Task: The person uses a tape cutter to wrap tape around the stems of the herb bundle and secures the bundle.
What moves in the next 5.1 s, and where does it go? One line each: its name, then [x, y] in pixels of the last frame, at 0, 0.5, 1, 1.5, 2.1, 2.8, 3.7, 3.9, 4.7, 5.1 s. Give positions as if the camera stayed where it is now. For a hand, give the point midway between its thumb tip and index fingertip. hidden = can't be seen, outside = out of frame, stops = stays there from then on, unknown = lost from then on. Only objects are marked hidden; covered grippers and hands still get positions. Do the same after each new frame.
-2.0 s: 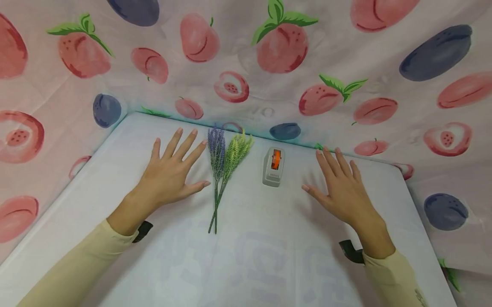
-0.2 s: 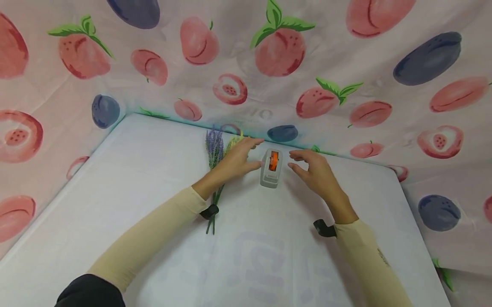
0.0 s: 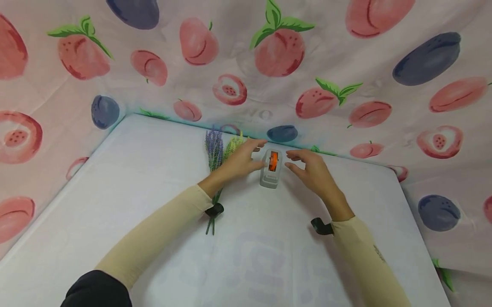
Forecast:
left hand: [269, 152] [276, 158] stops
right hand: [287, 159] [279, 159] [277, 159] [274, 157] [273, 157] [271, 159] [275, 161] [278, 162] [278, 168] [281, 163]

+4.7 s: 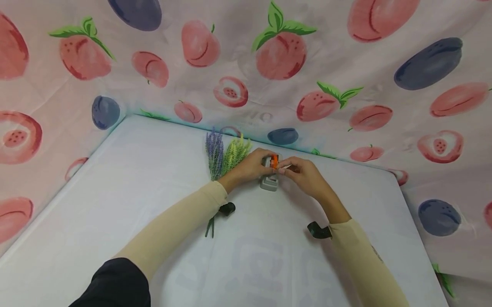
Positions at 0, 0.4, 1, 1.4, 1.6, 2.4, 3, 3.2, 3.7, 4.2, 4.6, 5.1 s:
right hand: [279, 170] [281, 166] [282, 156] [280, 160] [278, 163] [278, 174] [279, 175] [278, 175] [277, 175] [276, 181] stops

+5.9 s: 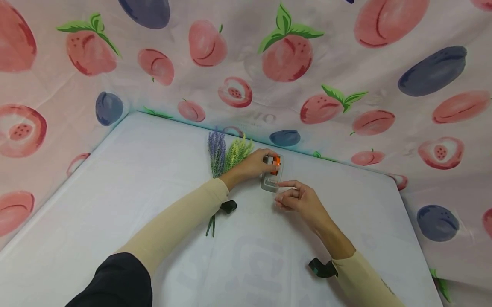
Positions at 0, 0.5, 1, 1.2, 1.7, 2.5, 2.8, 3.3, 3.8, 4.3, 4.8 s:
clear tape strip: [274, 185] [274, 190] [272, 195] [272, 197] [270, 201] stops
left hand: [281, 162] [280, 162] [280, 162] [280, 162] [280, 162] [280, 161] [269, 155] [241, 166] [225, 177] [224, 194] [227, 201]
right hand: [279, 191] [277, 202] [274, 207] [274, 208] [271, 214] [271, 221] stops

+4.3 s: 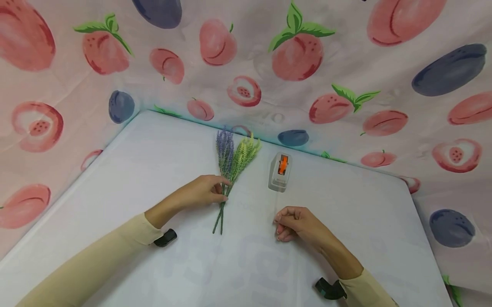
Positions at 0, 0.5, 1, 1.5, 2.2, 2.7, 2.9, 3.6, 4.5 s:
purple and green herb bundle: [231, 167] [232, 167] [232, 167] [229, 165] [238, 168] [247, 164] [254, 164] [276, 167] [301, 164]
left hand: [232, 192] [234, 199] [232, 196] [227, 178] [228, 188] [235, 189] [238, 190] [244, 186] [256, 179]

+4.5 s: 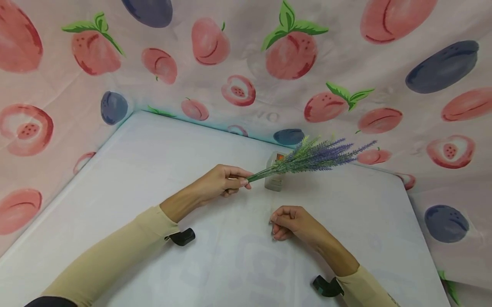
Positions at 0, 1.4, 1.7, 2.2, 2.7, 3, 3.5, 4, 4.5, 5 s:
purple and green herb bundle: [296, 164] [312, 185] [310, 188] [309, 191] [310, 189] [310, 190] [311, 194] [311, 195] [309, 200] [310, 200]
left hand: [252, 179] [268, 183] [267, 183] [268, 183] [268, 183] [267, 182] [267, 181] [267, 182] [265, 184] [266, 186]

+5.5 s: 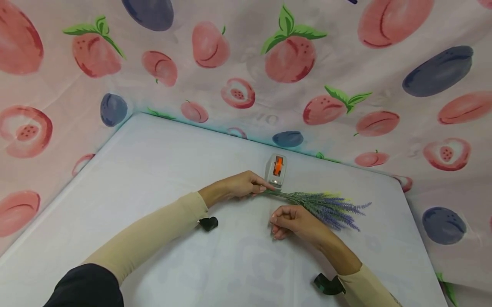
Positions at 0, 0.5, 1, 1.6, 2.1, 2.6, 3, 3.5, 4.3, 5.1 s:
purple and green herb bundle: [310, 202] [310, 202] [312, 202] [317, 174] [306, 127] [302, 123] [305, 118] [304, 112] [295, 99] [289, 97]
clear tape strip: [274, 203] [274, 203] [275, 203] [279, 191] [277, 184] [281, 177] [285, 173] [284, 169] [285, 157] [282, 157]
left hand: [272, 190] [272, 191] [274, 191] [275, 176] [271, 163] [273, 167] [272, 159] [270, 157] [267, 150] [271, 155]
right hand: [272, 222] [273, 222] [277, 220] [284, 207] [286, 196] [291, 191] [301, 181] [308, 178] [300, 158] [295, 169]

